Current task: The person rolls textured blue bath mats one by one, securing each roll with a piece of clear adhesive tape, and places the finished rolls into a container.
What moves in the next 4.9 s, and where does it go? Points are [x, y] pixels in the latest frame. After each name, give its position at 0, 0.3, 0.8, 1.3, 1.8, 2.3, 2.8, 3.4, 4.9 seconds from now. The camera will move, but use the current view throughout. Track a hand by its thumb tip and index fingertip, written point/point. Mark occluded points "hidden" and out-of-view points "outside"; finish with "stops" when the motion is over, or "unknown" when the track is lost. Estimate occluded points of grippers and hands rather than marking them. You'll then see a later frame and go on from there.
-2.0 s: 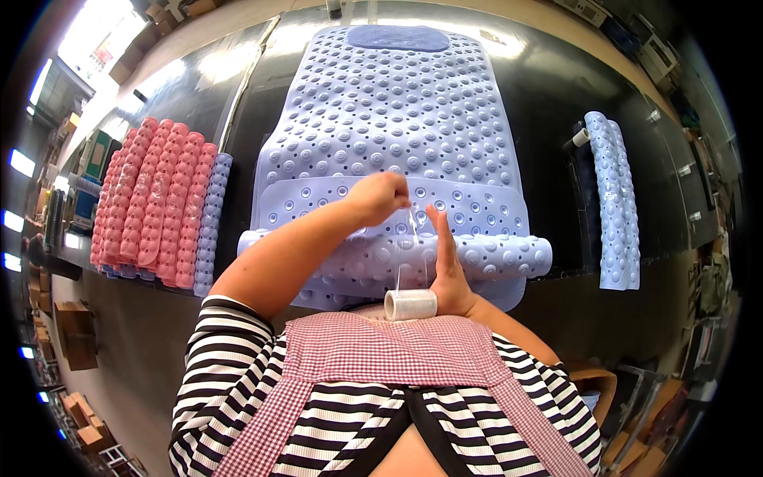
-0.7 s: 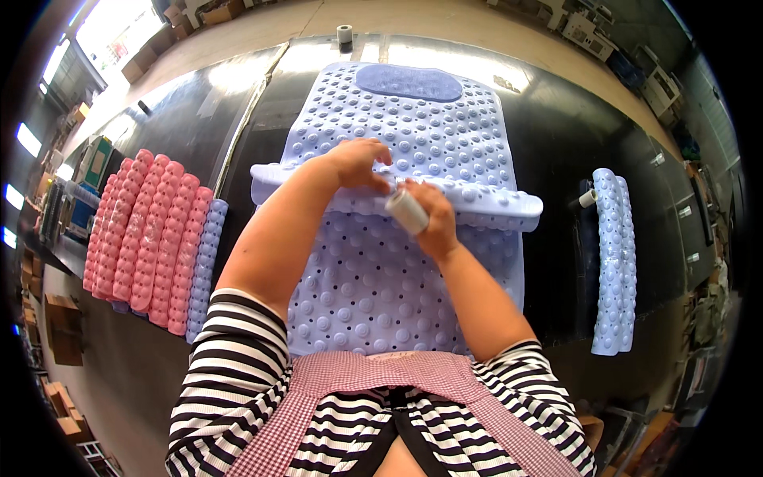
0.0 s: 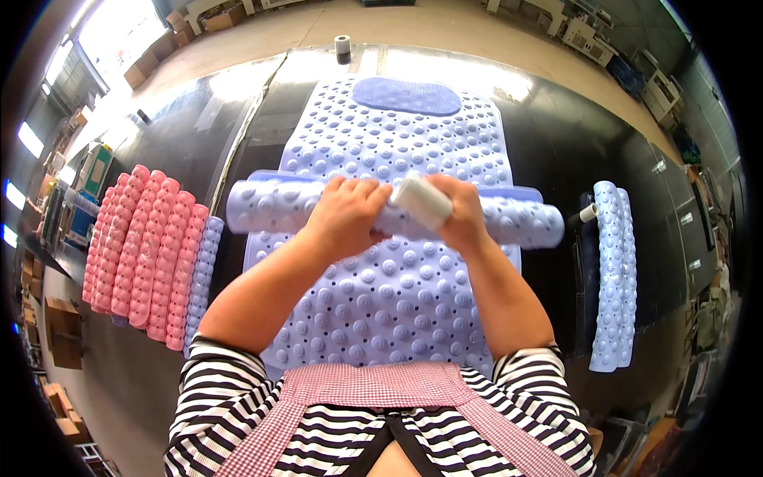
blue textured bath mat: [393, 211] [395, 346] [396, 273] [408, 176] [411, 169] [548, 290] [680, 413] [658, 308] [639, 310]
blue textured bath mat: [387, 260] [387, 260] [387, 260] [387, 260] [387, 260] [387, 260] [387, 260] [387, 260] [375, 312]
roll of clear tape: [422, 203] [407, 371] [418, 294] [419, 144] [445, 270] [483, 401] [597, 444] [635, 359] [577, 315]
left hand: [385, 236]/[388, 190] [380, 341]/[381, 307] [367, 289]/[375, 283] [389, 204]/[394, 152] [393, 189]/[397, 149] [517, 272]/[503, 258] [647, 343]/[642, 317] [411, 364]/[417, 354] [248, 327]/[254, 317]
right hand: [415, 200]/[409, 192] [398, 367]/[399, 344] [410, 290]/[409, 276] [415, 140]/[410, 137] [437, 273]/[426, 262] [472, 392]/[465, 379] [604, 432]/[613, 418] [636, 356]/[633, 353] [501, 336]/[506, 329]

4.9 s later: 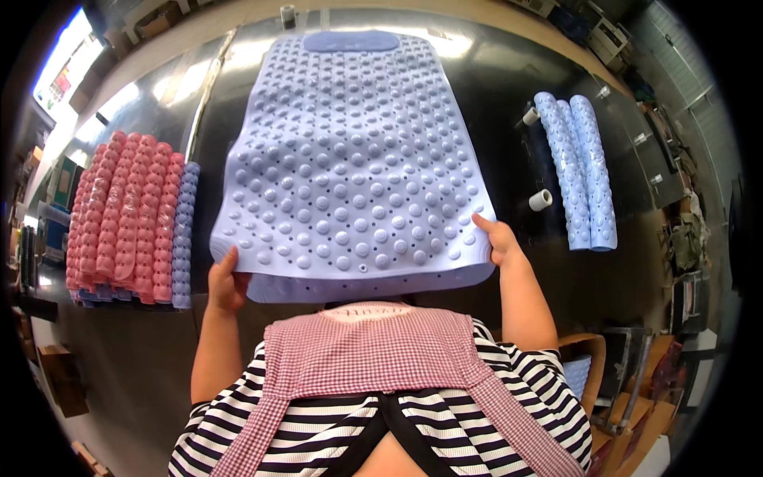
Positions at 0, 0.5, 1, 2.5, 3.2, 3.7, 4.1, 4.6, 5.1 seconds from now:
blue textured bath mat: [355, 161] outside [358, 25] [350, 134] [337, 164] [345, 128] [349, 145] stops

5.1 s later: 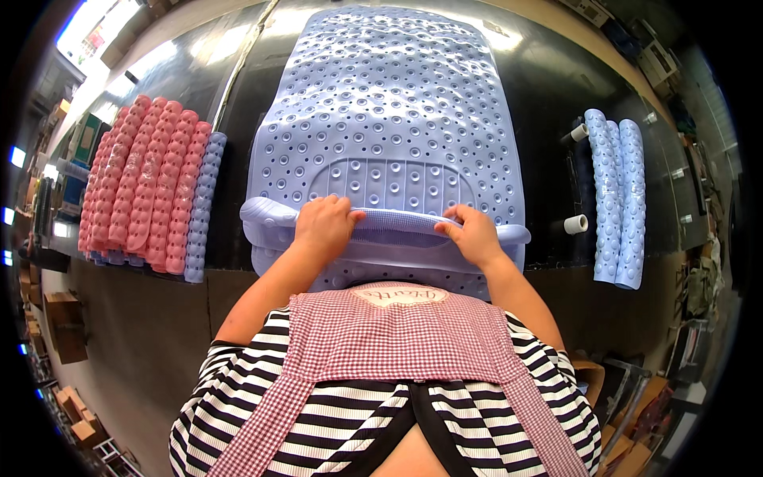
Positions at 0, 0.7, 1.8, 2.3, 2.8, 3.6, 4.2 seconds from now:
blue textured bath mat: [385, 137] [387, 128] [386, 134] [388, 120] [384, 117] [391, 90] [404, 89]
left hand: [361, 216]/[343, 215] [356, 207]/[329, 208] [346, 208]/[342, 201] [359, 174]/[347, 166] [370, 176]/[358, 161] [397, 107]/[380, 98] [364, 133]/[374, 94]
right hand: [435, 229]/[448, 221] [436, 213]/[453, 214] [437, 215]/[454, 207] [439, 179]/[453, 173] [420, 212]/[443, 170] [412, 150]/[427, 112] [444, 135]/[444, 105]

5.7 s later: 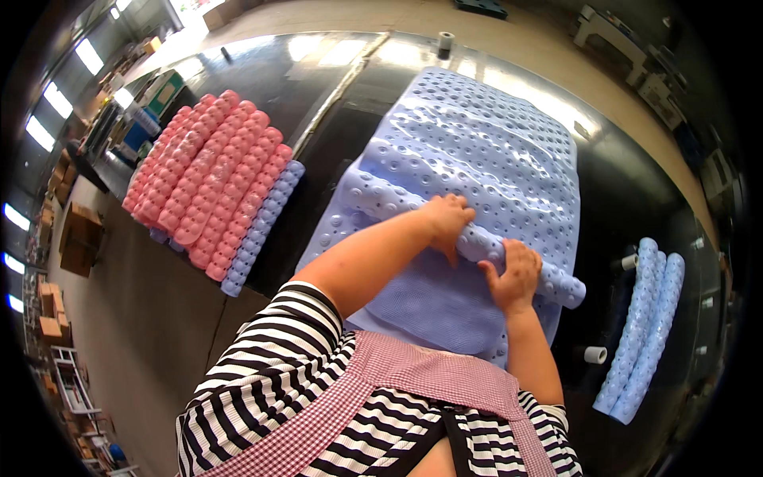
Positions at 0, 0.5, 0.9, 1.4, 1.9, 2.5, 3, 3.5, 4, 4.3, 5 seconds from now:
blue textured bath mat: [471, 209] [486, 202] [439, 287] [449, 247] [458, 241] [459, 266] [446, 300] [468, 306] [456, 299] [448, 305] [445, 303]
roll of clear tape: [595, 354] [595, 354] [595, 354] [595, 354] [595, 354] [595, 354] [595, 354] [591, 347] [587, 311] [471, 297] [440, 325]
left hand: [449, 259]/[467, 219] [442, 222]/[469, 193] [398, 327]/[423, 303] [445, 257]/[446, 239] [437, 266]/[436, 229] [418, 288]/[445, 252] [407, 316]/[437, 279] [404, 316]/[433, 278] [407, 316]/[432, 275] [431, 315]/[444, 269] [464, 288]/[465, 285]
right hand: [479, 268]/[501, 241] [489, 248]/[506, 217] [460, 352]/[473, 320] [483, 305]/[500, 276] [465, 286]/[489, 244] [476, 306]/[488, 276] [495, 321]/[513, 294] [596, 344]/[599, 335] [589, 306]/[584, 305] [470, 292]/[466, 298] [440, 315]/[458, 278]

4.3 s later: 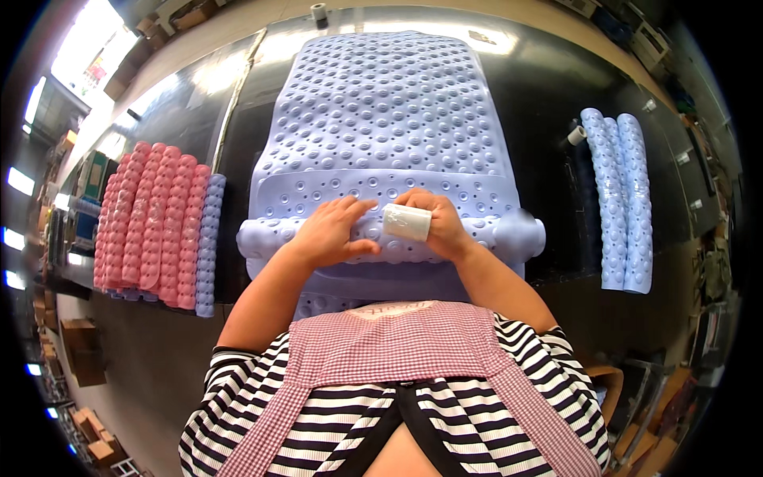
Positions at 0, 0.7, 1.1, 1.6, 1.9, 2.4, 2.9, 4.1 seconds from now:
blue textured bath mat: [387, 238] [384, 238] [384, 255] [385, 203] [374, 172] [376, 122] [379, 124] [387, 110]
roll of clear tape: [407, 222] [392, 262] [393, 304] [392, 158] [396, 177] [380, 106] [395, 105] [399, 86]
left hand: [376, 255]/[372, 207] [391, 215]/[390, 211] [382, 227]/[384, 219] [361, 250]/[360, 214] [369, 203]/[361, 150] [367, 120]/[362, 105] [364, 152]/[366, 111] [375, 136]/[374, 95]
right hand: [401, 217]/[401, 225] [385, 252]/[387, 209] [382, 292]/[414, 214] [389, 158]/[385, 156] [387, 179]/[383, 165] [378, 108]/[375, 101] [387, 107]/[380, 112] [393, 86]/[388, 84]

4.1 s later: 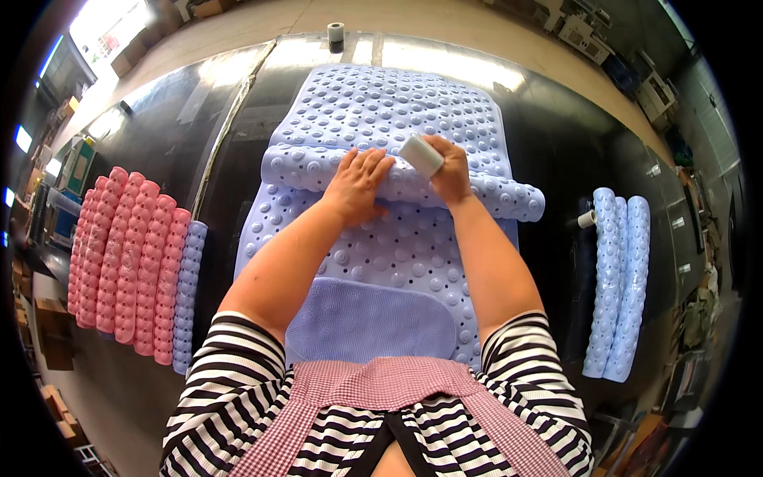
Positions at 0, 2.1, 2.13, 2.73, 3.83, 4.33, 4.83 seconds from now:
blue textured bath mat: [633, 289] [633, 289] [633, 289] [653, 323] [647, 311] [648, 302] [660, 303]
blue textured bath mat: [402, 181] [637, 289] [637, 293] [640, 307] stops
roll of clear tape: [421, 156] [629, 347] [628, 349] [640, 381] [622, 367] [634, 363] [629, 365]
left hand: [383, 207]/[389, 159] [417, 368]/[429, 355] [416, 368]/[428, 356] [390, 350]/[399, 332] [503, 374]/[517, 347] [515, 381]/[532, 350] [513, 378]/[535, 348]
right hand: [414, 154]/[408, 150] [627, 350]/[630, 347] [627, 351]/[629, 348] [635, 377]/[626, 387] [628, 372]/[627, 368] [636, 360]/[634, 354] [628, 361]/[629, 354]

